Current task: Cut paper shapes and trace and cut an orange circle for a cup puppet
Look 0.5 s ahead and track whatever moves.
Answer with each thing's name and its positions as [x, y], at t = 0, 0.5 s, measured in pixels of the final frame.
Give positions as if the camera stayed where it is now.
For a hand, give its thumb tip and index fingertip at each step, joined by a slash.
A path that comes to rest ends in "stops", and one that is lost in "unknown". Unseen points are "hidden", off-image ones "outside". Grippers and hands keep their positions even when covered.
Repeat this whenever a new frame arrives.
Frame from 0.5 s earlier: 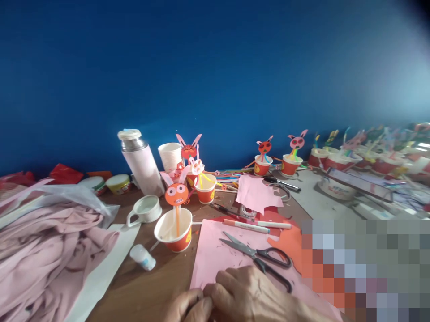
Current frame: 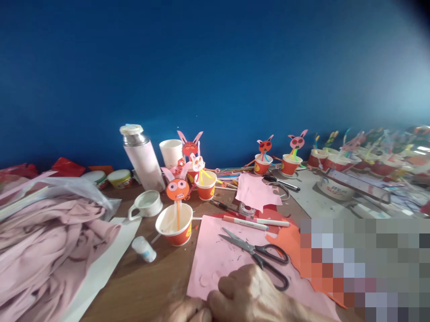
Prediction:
right hand: [203, 318]/[222, 310] [230, 252]/[219, 231]

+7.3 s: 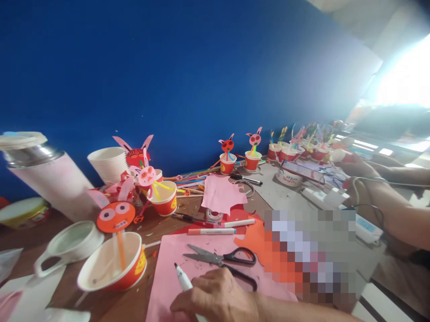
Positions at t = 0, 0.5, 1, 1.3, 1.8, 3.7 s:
white marker with black tip: [189, 291] [226, 279] [215, 286] [207, 300] [207, 300] [212, 284]
right hand: outside/[168, 314] [204, 282]/[191, 276] [192, 287]/[189, 281] [191, 307]/[182, 293] [186, 307]/[184, 305] [189, 288]/[194, 304]

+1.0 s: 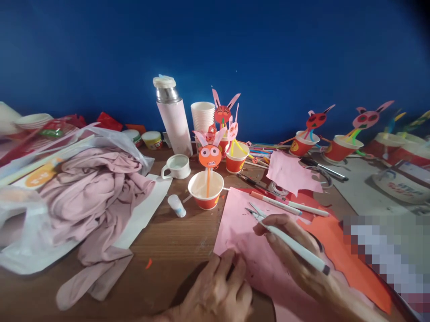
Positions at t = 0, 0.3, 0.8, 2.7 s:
white marker with black tip: [294, 245] [281, 251] [278, 250] [291, 241]
left hand: [254, 298]/[241, 284] [253, 296]/[241, 286] [251, 285]/[239, 285] [246, 287]/[238, 286]
right hand: [269, 234]/[264, 228] [264, 246]/[255, 233] [257, 244]/[253, 242] [267, 232]/[268, 246]

